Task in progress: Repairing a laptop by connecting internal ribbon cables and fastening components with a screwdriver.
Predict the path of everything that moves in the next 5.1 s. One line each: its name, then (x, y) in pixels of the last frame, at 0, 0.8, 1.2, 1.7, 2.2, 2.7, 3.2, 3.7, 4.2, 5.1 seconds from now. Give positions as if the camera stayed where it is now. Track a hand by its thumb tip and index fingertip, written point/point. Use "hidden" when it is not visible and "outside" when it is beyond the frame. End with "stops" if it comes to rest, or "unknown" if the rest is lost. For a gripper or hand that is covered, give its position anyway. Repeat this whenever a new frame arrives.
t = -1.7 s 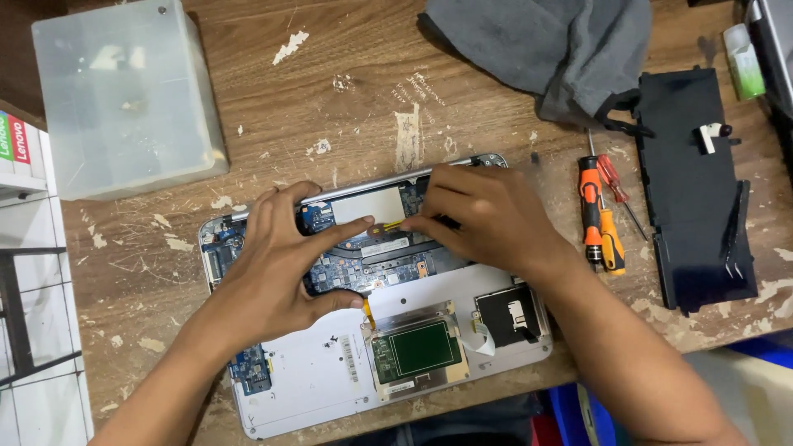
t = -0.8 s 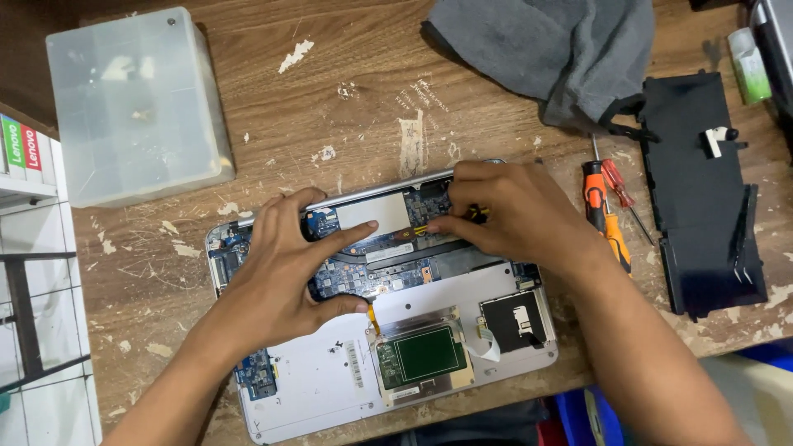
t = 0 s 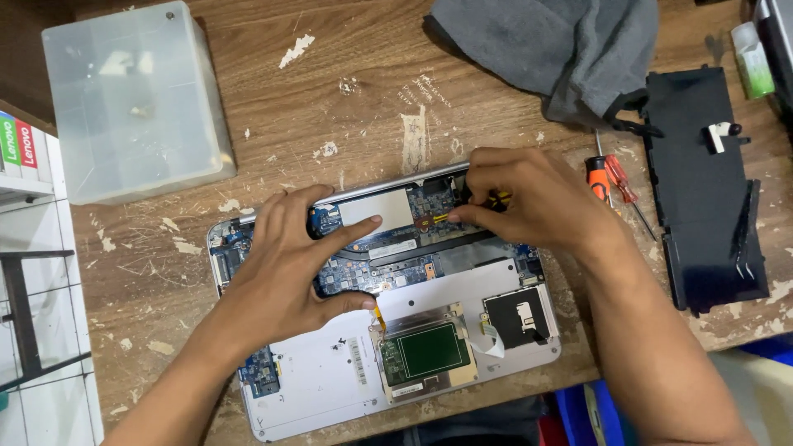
yellow and red toothbrush: (487, 206) (510, 196) (541, 191) (508, 217) (501, 229) (493, 233) (525, 210) (502, 202) (495, 209) (492, 261)
opened silver laptop: (384, 301) (384, 301) (384, 301) (384, 301) (384, 301) (384, 301) (359, 310) (323, 334) stops
left hand: (375, 309)/(378, 222) (393, 314)/(387, 218) (384, 290)/(386, 217) (384, 291)/(387, 215) (383, 291)/(386, 216) (383, 289)/(387, 217) (355, 311)/(356, 230) (326, 328)/(353, 256) (383, 299)/(402, 245) (389, 299)/(405, 243)
right hand: (452, 219)/(487, 214) (471, 212)/(506, 209) (503, 206)/(543, 200) (498, 221)/(555, 207) (496, 233)/(547, 218) (486, 236)/(537, 224) (489, 224)/(525, 217) (477, 213)/(500, 205) (484, 204)/(472, 198) (479, 235)/(487, 238)

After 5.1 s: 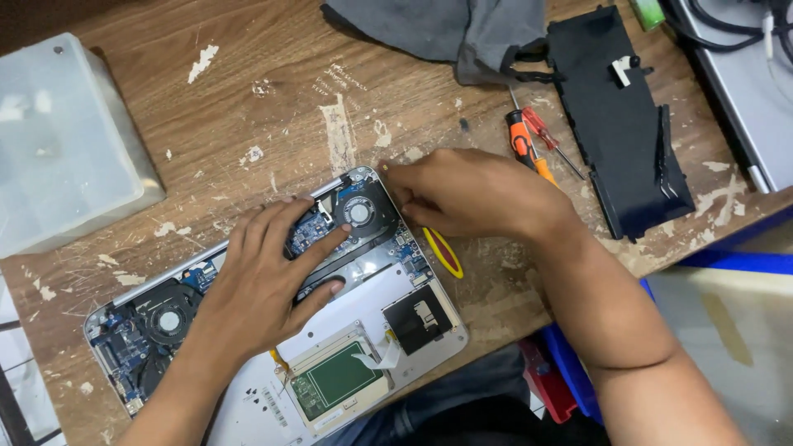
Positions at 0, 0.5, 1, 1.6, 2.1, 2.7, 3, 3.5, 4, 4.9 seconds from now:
yellow and red toothbrush: (424, 225) (412, 240) stops
thick orange and black precision screwdriver: (522, 149) (522, 149) (468, 165) (353, 179) (353, 175) (354, 180) (354, 183) (343, 211) (343, 220) (338, 215)
left hand: (341, 285)/(346, 228) (317, 272)/(349, 226) (318, 266)/(348, 225) (321, 263)/(337, 231) (323, 257)/(325, 228) (331, 266)/(327, 253) (331, 268)/(324, 259) (333, 264)/(324, 258) (341, 272)/(332, 240) (344, 270)/(341, 228)
right hand: (417, 205)/(424, 207) (499, 186)/(524, 159) (481, 175)/(474, 146) (365, 203)/(356, 139) (362, 192)/(373, 137) (358, 199)/(382, 117) (358, 204)/(382, 125) (354, 229)/(371, 171) (357, 239)/(364, 197) (352, 225)/(343, 200)

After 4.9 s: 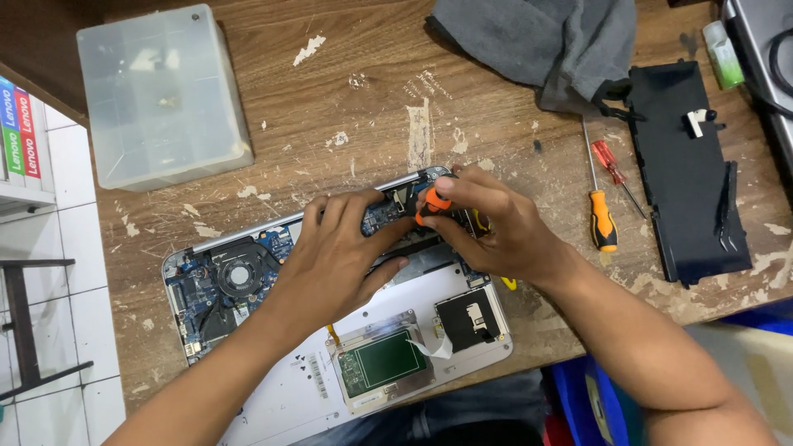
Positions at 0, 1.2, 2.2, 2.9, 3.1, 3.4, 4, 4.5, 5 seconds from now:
thick orange and black precision screwdriver: (432, 203) (453, 203) (446, 224) (438, 202) (439, 201) (436, 201) (425, 211) stops
left hand: (406, 261)/(410, 221) (401, 250)/(400, 238) (401, 250)/(398, 240) (408, 262)/(412, 219) (407, 262)/(413, 218) (409, 264)/(412, 218) (407, 263)/(410, 219) (405, 262)/(414, 216) (404, 262)/(408, 221)
right hand: (428, 218)/(444, 190) (445, 221)/(499, 175) (432, 244)/(490, 215) (429, 219)/(453, 188) (429, 219)/(452, 187) (428, 217)/(449, 185) (430, 230)/(431, 206) (430, 234)/(437, 214) (414, 233)/(431, 208)

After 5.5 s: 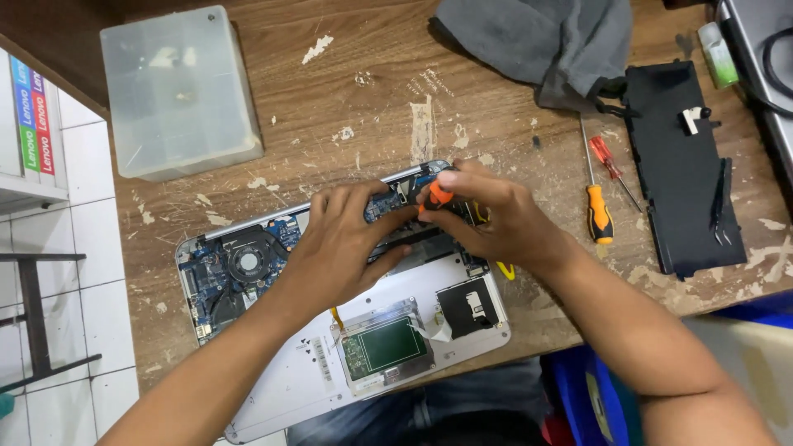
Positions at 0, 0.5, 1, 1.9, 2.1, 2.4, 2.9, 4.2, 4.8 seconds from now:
thick orange and black precision screwdriver: (435, 196) (441, 191) (446, 179) (443, 181) (443, 183) (442, 181) (445, 181) (427, 210) (443, 229)
left hand: (407, 251)/(408, 217) (407, 250)/(410, 217) (409, 250)/(412, 219) (419, 267)/(417, 219) (419, 268)/(418, 220) (420, 269)/(419, 220) (418, 267)/(410, 210) (438, 203)/(432, 195) (433, 234)/(460, 231)
right hand: (415, 215)/(428, 175) (424, 213)/(446, 171) (433, 201)/(453, 151) (431, 206)/(450, 160) (433, 206)/(451, 162) (431, 208)/(449, 161) (431, 210)/(455, 158) (430, 213)/(425, 198) (685, 121)/(700, 92)

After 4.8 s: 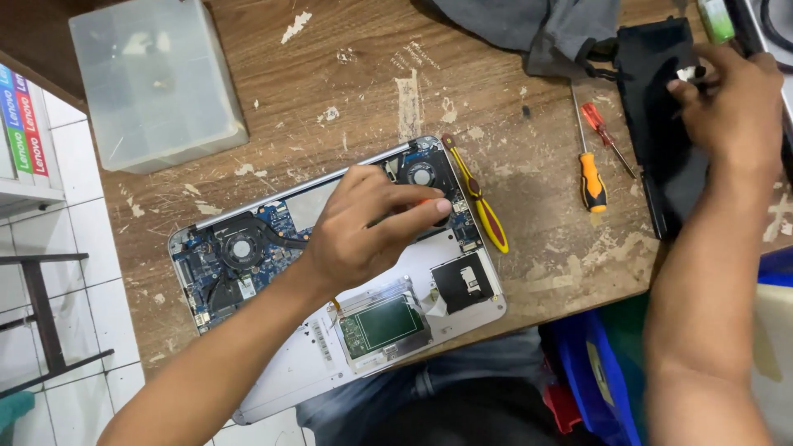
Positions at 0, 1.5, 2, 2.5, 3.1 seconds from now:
thick orange and black precision screwdriver: (428, 204) (398, 167) (411, 171) (402, 165) (416, 183)
left hand: (419, 210)/(444, 205) (419, 182)/(399, 148) (420, 186)/(424, 158) (400, 173)/(419, 145) (405, 195)/(444, 171)

